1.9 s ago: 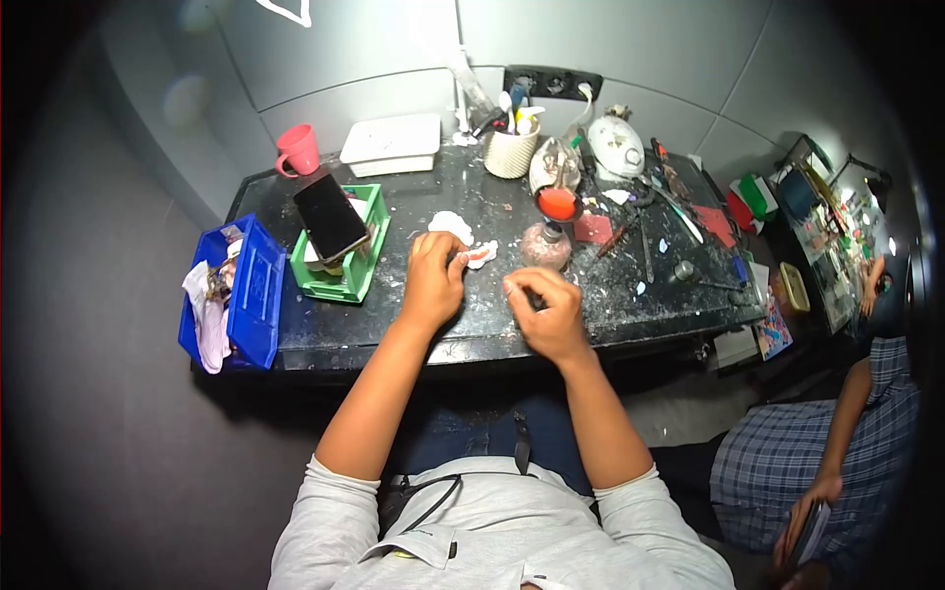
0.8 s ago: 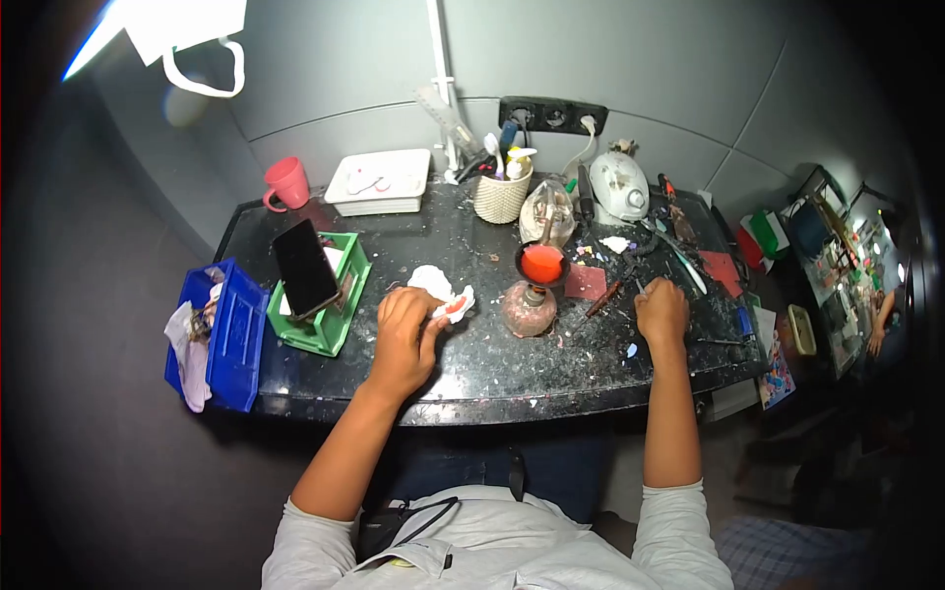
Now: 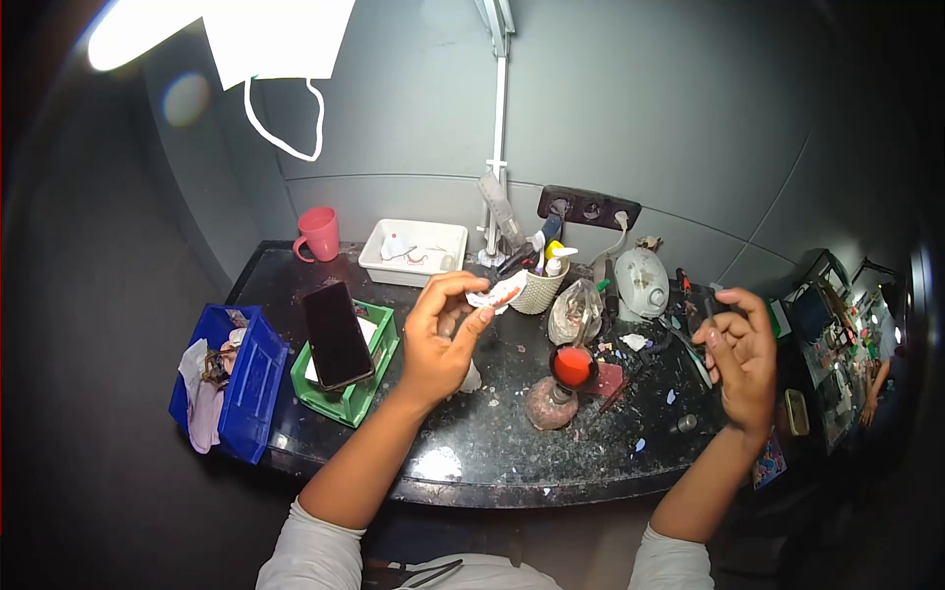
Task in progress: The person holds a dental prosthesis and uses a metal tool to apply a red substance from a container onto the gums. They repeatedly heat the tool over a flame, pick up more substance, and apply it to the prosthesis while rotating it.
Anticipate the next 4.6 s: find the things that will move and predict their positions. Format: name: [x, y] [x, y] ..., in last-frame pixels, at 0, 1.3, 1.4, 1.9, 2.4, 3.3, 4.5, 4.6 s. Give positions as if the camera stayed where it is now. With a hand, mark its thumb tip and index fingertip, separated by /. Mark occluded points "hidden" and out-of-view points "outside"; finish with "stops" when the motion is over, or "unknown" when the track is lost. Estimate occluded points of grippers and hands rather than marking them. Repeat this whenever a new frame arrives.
white dental cast with pink wax gums: [499, 292] [539, 363] [535, 365] [529, 378] [523, 368] stops
metal scalpel: [713, 327] [625, 398] [623, 401] [605, 393] [636, 392] [579, 425] [573, 432] [575, 432]
left hand: [486, 309]/[480, 285] [520, 393]/[505, 358] [520, 393]/[506, 354] [527, 398]/[520, 371] [525, 394]/[512, 364] [524, 395]/[511, 360] stops
right hand: [707, 330]/[707, 310] [559, 372]/[582, 363] [560, 372]/[580, 363] [544, 379]/[562, 365] [617, 386]/[624, 340] [536, 396]/[545, 382] [536, 404]/[539, 389] [537, 404]/[540, 389]

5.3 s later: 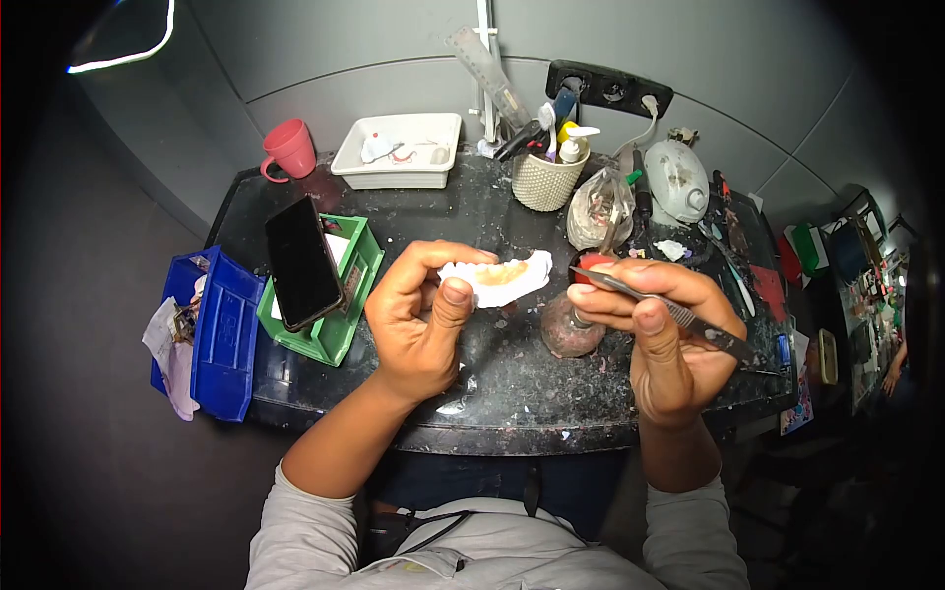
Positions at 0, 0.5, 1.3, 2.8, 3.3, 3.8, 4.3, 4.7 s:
white dental cast with pink wax gums: [498, 277] [506, 257] [571, 380] [532, 299] [523, 300] [516, 298] [510, 296] [508, 295]
metal scalpel: [667, 310] [734, 312] [773, 327] [608, 411] [599, 404] [609, 403] [610, 397] [614, 392]
left hand: [464, 282]/[479, 263] [477, 261]/[490, 243] [573, 390]/[570, 377] [532, 338]/[518, 289] [529, 336]/[516, 285] [514, 316]/[506, 277] [505, 306]/[511, 278] [502, 303]/[508, 278]
right hand: [646, 307]/[629, 272] [715, 316]/[692, 278] [787, 330]/[759, 272] [554, 350]/[560, 327] [550, 345]/[554, 323] [547, 339]/[553, 319] [545, 343]/[552, 317] [558, 334]/[557, 315]

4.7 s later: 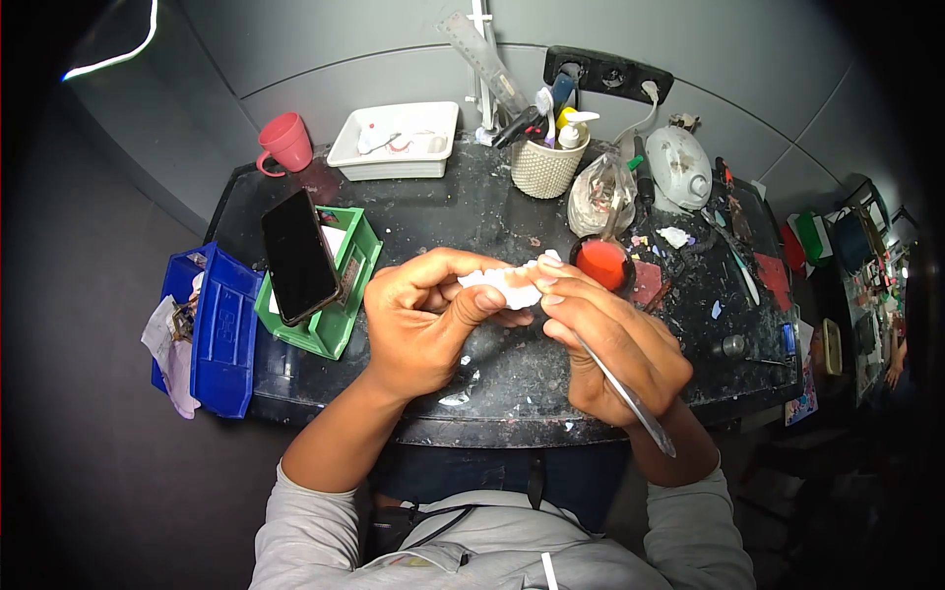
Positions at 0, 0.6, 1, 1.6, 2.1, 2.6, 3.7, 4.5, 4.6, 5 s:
white dental cast with pink wax gums: [506, 283] [506, 282] [505, 284] [503, 317] [497, 322] [496, 324] [492, 327] [490, 320] [492, 312] [500, 292]
metal scalpel: [617, 383] [603, 389] [618, 382] [627, 335] [614, 327] [608, 321] [610, 307] [596, 387] [622, 385] [618, 328]
left hand: [500, 292]/[506, 266] [501, 288]/[506, 265] [477, 276]/[505, 254] [473, 258]/[495, 243] [479, 259]/[500, 269] [481, 258]/[501, 267] [486, 258]/[505, 272] [475, 249]/[500, 265] [470, 249]/[499, 256] [473, 278]/[491, 230]
right hand: [559, 323]/[558, 304] [547, 330]/[553, 295] [553, 320]/[562, 299] [553, 317]/[558, 294] [540, 318]/[536, 305] [542, 313]/[534, 300] [544, 320]/[531, 314] [531, 325]/[523, 297] [558, 317]/[554, 289] [578, 298]/[578, 274]

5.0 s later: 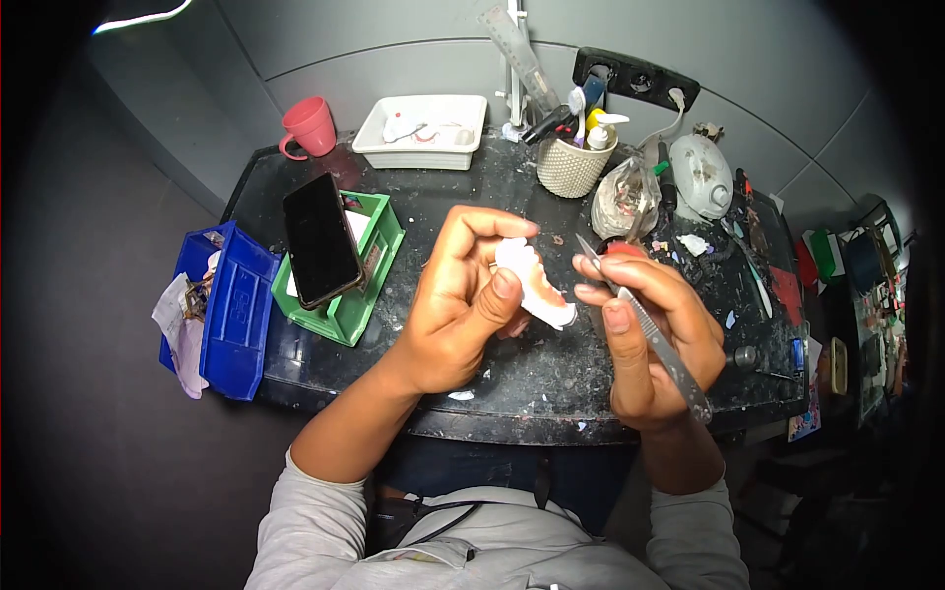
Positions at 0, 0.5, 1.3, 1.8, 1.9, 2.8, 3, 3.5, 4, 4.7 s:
white dental cast with pink wax gums: [533, 285] [531, 327] [521, 335] [512, 326] [505, 320] [497, 322] [498, 323] [496, 320] [493, 314] [493, 310]
metal scalpel: [647, 327] [646, 364] [650, 381] [655, 353] [646, 361] [624, 391] [627, 390] [624, 390] [604, 401] [588, 409]
left hand: [509, 269]/[525, 223] [500, 274]/[544, 259] [493, 276]/[537, 274] [505, 266]/[549, 276] [504, 256]/[548, 276] [516, 273]/[534, 300] [517, 274]/[534, 301] [515, 268]/[535, 300] [505, 261]/[529, 295] [505, 255]/[523, 284]
right hand: [609, 296]/[611, 272] [580, 341]/[579, 311] [579, 344]/[576, 322] [613, 338]/[603, 311] [588, 341]/[584, 319] [542, 353]/[539, 338] [546, 350]/[542, 336] [546, 350]/[547, 333] [546, 346]/[544, 330] [541, 338]/[537, 325]

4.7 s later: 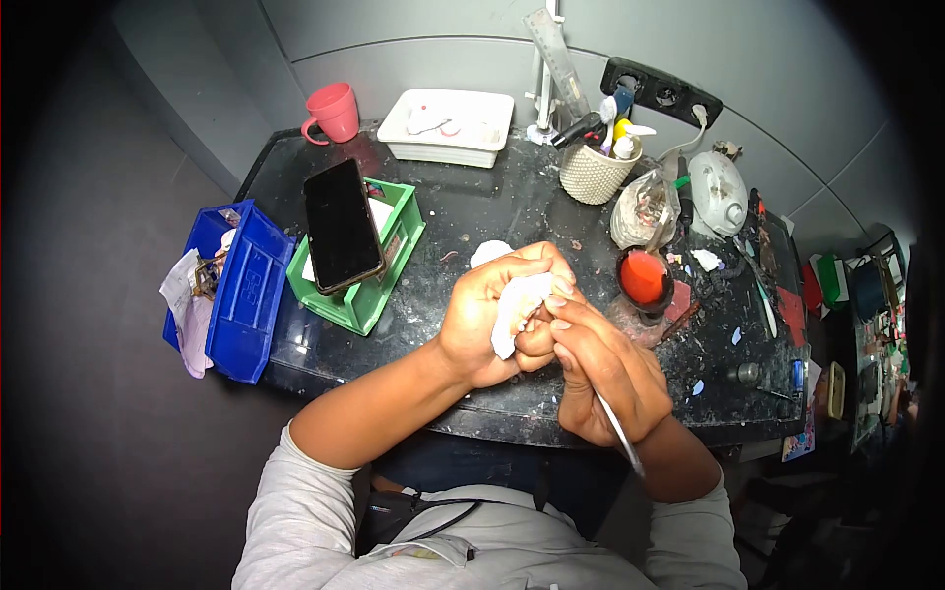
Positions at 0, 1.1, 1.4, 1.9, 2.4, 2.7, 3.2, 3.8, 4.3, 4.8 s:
white dental cast with pink wax gums: [518, 308] [560, 273] [561, 275] [563, 281] [564, 292] [564, 300] [555, 309] [540, 341] [545, 341] [549, 318]
metal scalpel: [608, 410] [667, 326] [665, 320] [679, 325] [685, 330] [689, 338] [685, 342] [675, 350] [674, 339] [671, 315]
left hand: [534, 254]/[549, 284] [550, 264]/[560, 236] [547, 266]/[558, 242] [544, 259]/[564, 243] [539, 266]/[567, 247] [536, 272]/[566, 256] [530, 279]/[552, 269] [524, 297]/[549, 311] [528, 292]/[545, 299] [531, 282]/[551, 275]
right hand: [566, 338]/[566, 325] [612, 301]/[609, 287] [618, 301]/[610, 290] [630, 304]/[620, 297] [637, 315]/[626, 308] [643, 324]/[628, 318] [638, 338]/[623, 330] [630, 364]/[612, 361] [635, 356]/[610, 355] [639, 321]/[614, 321]

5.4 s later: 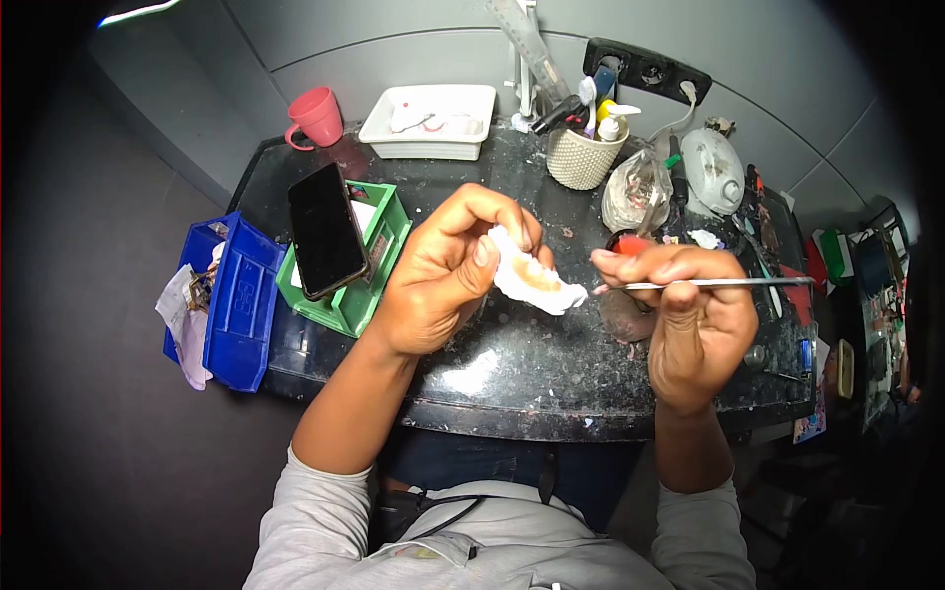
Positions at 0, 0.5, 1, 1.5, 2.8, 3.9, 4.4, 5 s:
white dental cast with pink wax gums: [532, 276] [480, 278] [484, 290] [486, 289] [475, 296] [476, 306] [473, 303] [477, 297]
metal scalpel: [700, 283] [631, 330] [587, 340] [590, 338] [577, 339] [573, 324] [565, 327] [576, 317]
left hand: [497, 251]/[516, 234] [467, 193]/[522, 247] [436, 185]/[520, 267] [435, 188]/[515, 267] [424, 189]/[497, 275] [465, 202]/[489, 280] [466, 204]/[487, 277] [437, 196]/[487, 274]
right hand: [680, 272]/[651, 262] [584, 320]/[575, 297] [534, 332]/[526, 315] [533, 328]/[524, 314] [523, 338]/[516, 318] [528, 328]/[513, 311] [523, 327]/[509, 311] [530, 315]/[513, 306]

